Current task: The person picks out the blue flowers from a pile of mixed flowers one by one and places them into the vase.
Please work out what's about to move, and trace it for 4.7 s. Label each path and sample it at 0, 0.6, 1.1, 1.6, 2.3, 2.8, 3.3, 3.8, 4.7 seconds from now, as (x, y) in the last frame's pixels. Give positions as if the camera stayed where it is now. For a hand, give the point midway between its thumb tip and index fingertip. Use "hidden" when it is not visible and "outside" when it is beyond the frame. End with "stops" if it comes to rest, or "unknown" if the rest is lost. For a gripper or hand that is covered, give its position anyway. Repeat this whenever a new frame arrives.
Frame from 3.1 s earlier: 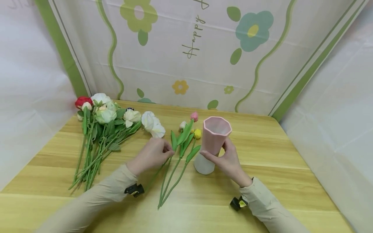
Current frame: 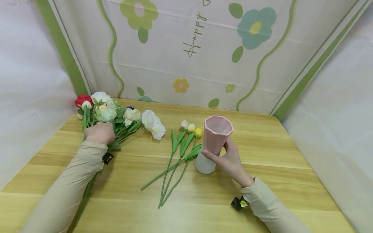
cream rose with leaves: hidden (117, 133) (118, 132) (121, 128) (129, 120) (134, 117) (153, 122) (172, 137) (183, 154)

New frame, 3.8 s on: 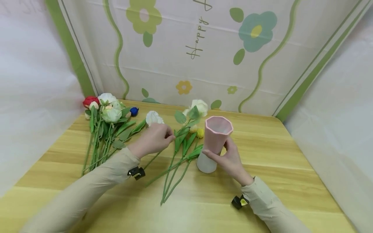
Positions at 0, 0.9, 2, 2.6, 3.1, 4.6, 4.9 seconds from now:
cream rose with leaves: (174, 136) (185, 152) stops
left hand: (174, 141) (181, 160) (132, 125) (124, 130) (114, 135) (114, 142) (115, 142)

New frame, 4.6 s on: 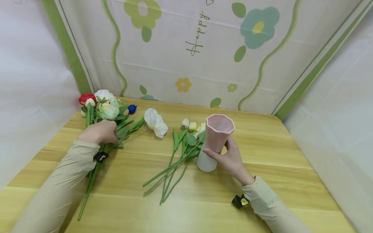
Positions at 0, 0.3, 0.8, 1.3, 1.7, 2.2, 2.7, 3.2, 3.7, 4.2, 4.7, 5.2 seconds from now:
white poppy flower: (149, 122) (149, 122) (153, 123) (157, 118) (158, 116) (160, 116) (162, 113) (167, 104) (175, 112) (191, 125) (190, 131) (192, 131)
left hand: (112, 141) (113, 141) (117, 141) (123, 137) (126, 135) (130, 134) (134, 133) (144, 128) (164, 134) (180, 148) (180, 155) (172, 152)

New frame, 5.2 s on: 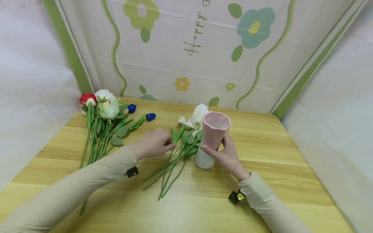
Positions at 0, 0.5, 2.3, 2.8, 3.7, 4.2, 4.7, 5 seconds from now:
large pale green rose: (101, 144) (101, 144) (102, 142) (103, 143) (108, 141) (113, 135) (118, 125) (119, 118)
left hand: (171, 149) (151, 139) (102, 134) (106, 131) (107, 128) (107, 125) (109, 117) (111, 112)

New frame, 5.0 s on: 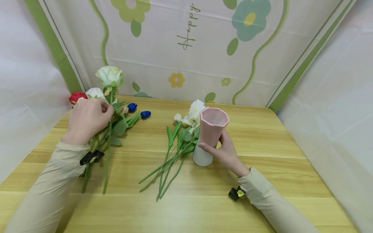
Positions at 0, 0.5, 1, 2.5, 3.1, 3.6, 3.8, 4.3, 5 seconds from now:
large pale green rose: (111, 118) (116, 112) (141, 106) (192, 140) (189, 146) stops
left hand: (102, 111) (114, 103) (141, 100) (196, 131) (164, 129) (125, 124) (121, 125) (127, 136) (126, 139)

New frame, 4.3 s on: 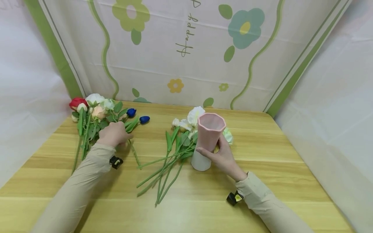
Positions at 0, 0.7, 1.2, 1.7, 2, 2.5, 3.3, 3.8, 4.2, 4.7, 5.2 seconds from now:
small pale green rose: (124, 131) (124, 130) (125, 128) (119, 124) (118, 115) (140, 101) (168, 114) (174, 120) (180, 135) (182, 149) (182, 151)
left hand: (126, 140) (126, 143) (123, 139) (117, 127) (118, 122) (139, 117) (164, 132) (165, 138) (171, 147) (173, 159) (172, 160)

